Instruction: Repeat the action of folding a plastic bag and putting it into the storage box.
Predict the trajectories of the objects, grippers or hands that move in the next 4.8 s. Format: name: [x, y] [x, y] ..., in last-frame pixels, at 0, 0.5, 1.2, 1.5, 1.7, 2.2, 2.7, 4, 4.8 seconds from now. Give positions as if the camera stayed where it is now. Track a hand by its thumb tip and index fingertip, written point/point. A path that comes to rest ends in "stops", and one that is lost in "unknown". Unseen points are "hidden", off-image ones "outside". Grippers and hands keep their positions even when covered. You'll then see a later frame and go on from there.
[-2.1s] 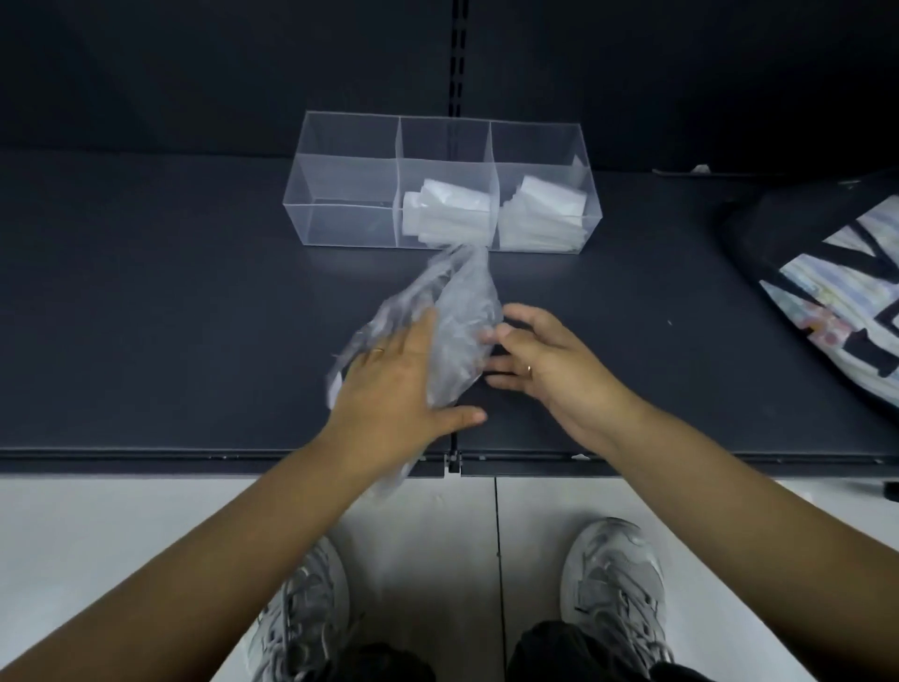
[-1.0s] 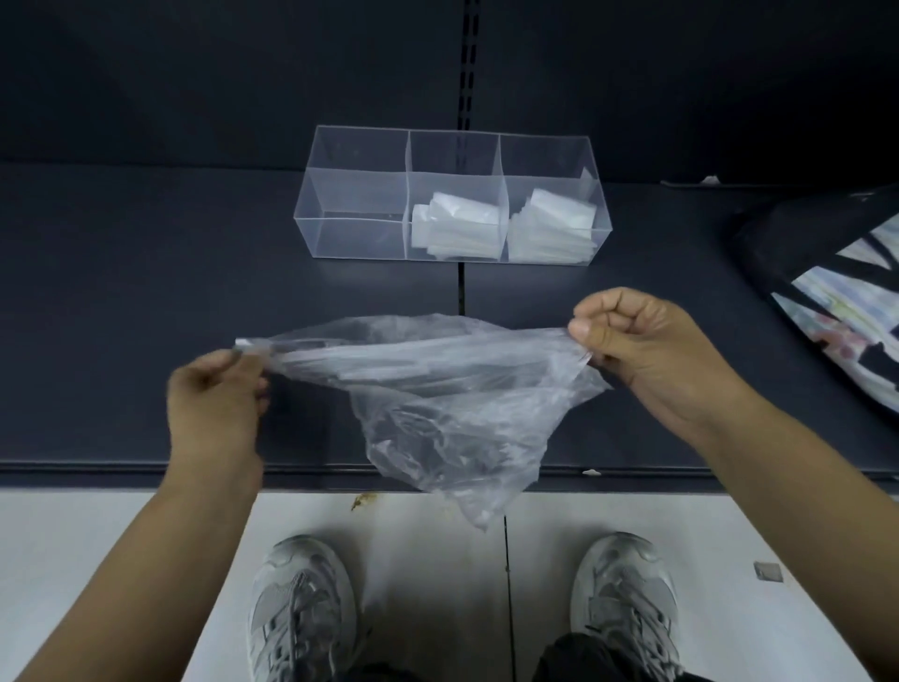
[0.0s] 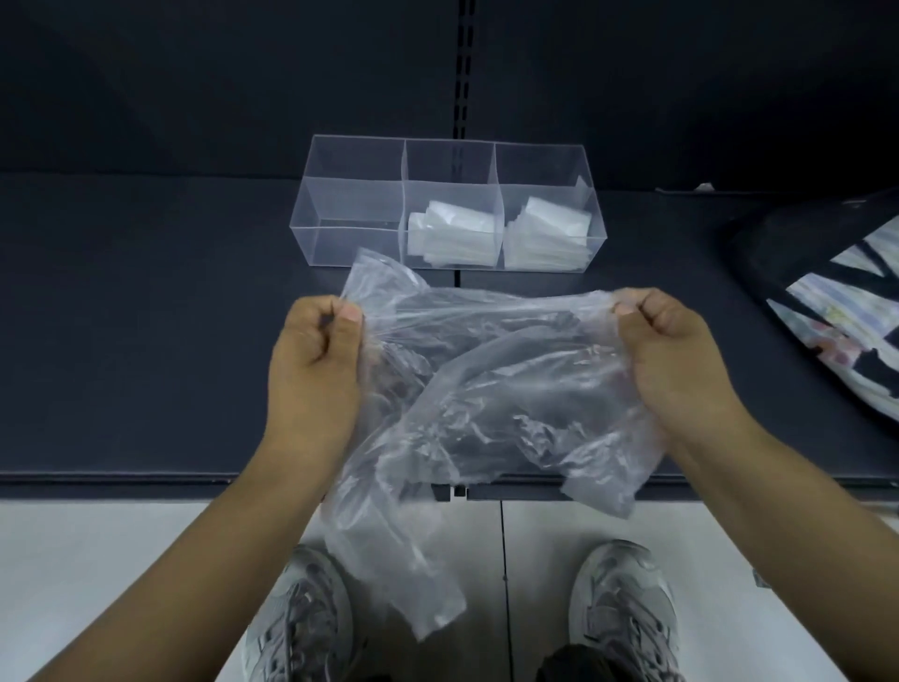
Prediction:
translucent plastic bag: [478, 401] [477, 446] [428, 432] [433, 411] [444, 384] [437, 377] [452, 371] [419, 387] [400, 372]
left hand: [345, 300]/[357, 318] [505, 328]/[497, 315] [349, 291]/[354, 305] [338, 285]/[337, 298] [335, 276]/[337, 290] [327, 399]/[328, 410] [344, 459]/[333, 446] [335, 482]/[367, 463] [268, 360]/[273, 367]
right hand: [621, 299]/[599, 309] [501, 277]/[482, 284] [552, 404]/[553, 396] [593, 301]/[612, 318] [614, 267]/[618, 260] [580, 463]/[585, 394] [640, 408]/[661, 393] [440, 510]/[451, 410] [571, 332]/[569, 343]

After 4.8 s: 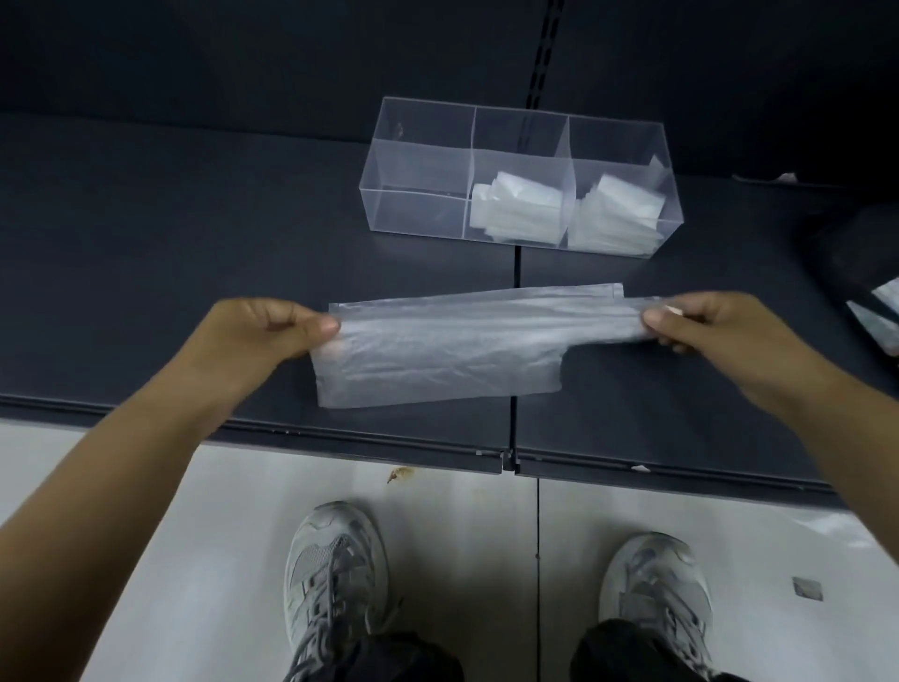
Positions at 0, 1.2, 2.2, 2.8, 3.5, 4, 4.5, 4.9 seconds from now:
translucent plastic bag: [464, 342] [465, 342] [486, 354] [474, 344] [493, 327] [500, 333] [507, 360] [510, 394]
left hand: [340, 317]/[343, 325] [422, 389]/[363, 320] [443, 412]/[463, 380] [349, 358]/[355, 367] [466, 410]/[430, 346] [469, 410]/[428, 350] [463, 407]/[441, 335] [636, 431]/[644, 404]
right hand: [640, 317]/[636, 328] [523, 324]/[530, 275] [551, 420]/[559, 358] [541, 329]/[543, 331] [455, 407]/[452, 337] [633, 297]/[637, 276] [650, 377]/[656, 367] [677, 405]/[642, 390]

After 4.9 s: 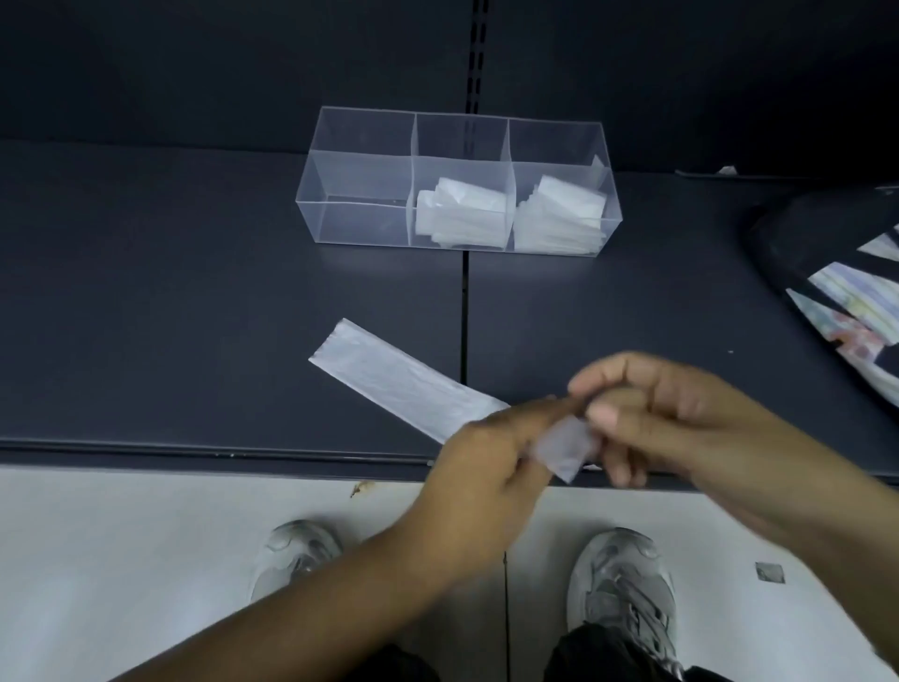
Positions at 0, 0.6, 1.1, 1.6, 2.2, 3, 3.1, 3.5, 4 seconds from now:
translucent plastic bag: [442, 405] [434, 392] [403, 379] [424, 384] [427, 392] [427, 388] [425, 387] [418, 401] [468, 198]
left hand: [571, 434]/[581, 405] [394, 336]/[412, 347] [481, 423]/[465, 375] [444, 391]/[461, 414] [391, 361]/[390, 333] [445, 416]/[389, 340] [443, 415]/[385, 342] [443, 393]/[380, 311] [381, 280]/[380, 276]
right hand: [591, 409]/[569, 393] [485, 401]/[483, 392] [479, 409]/[481, 394] [491, 394]/[477, 336] [452, 388]/[455, 390] [466, 379]/[470, 379] [440, 392]/[456, 392] [430, 403]/[434, 388] [488, 189]/[510, 210]

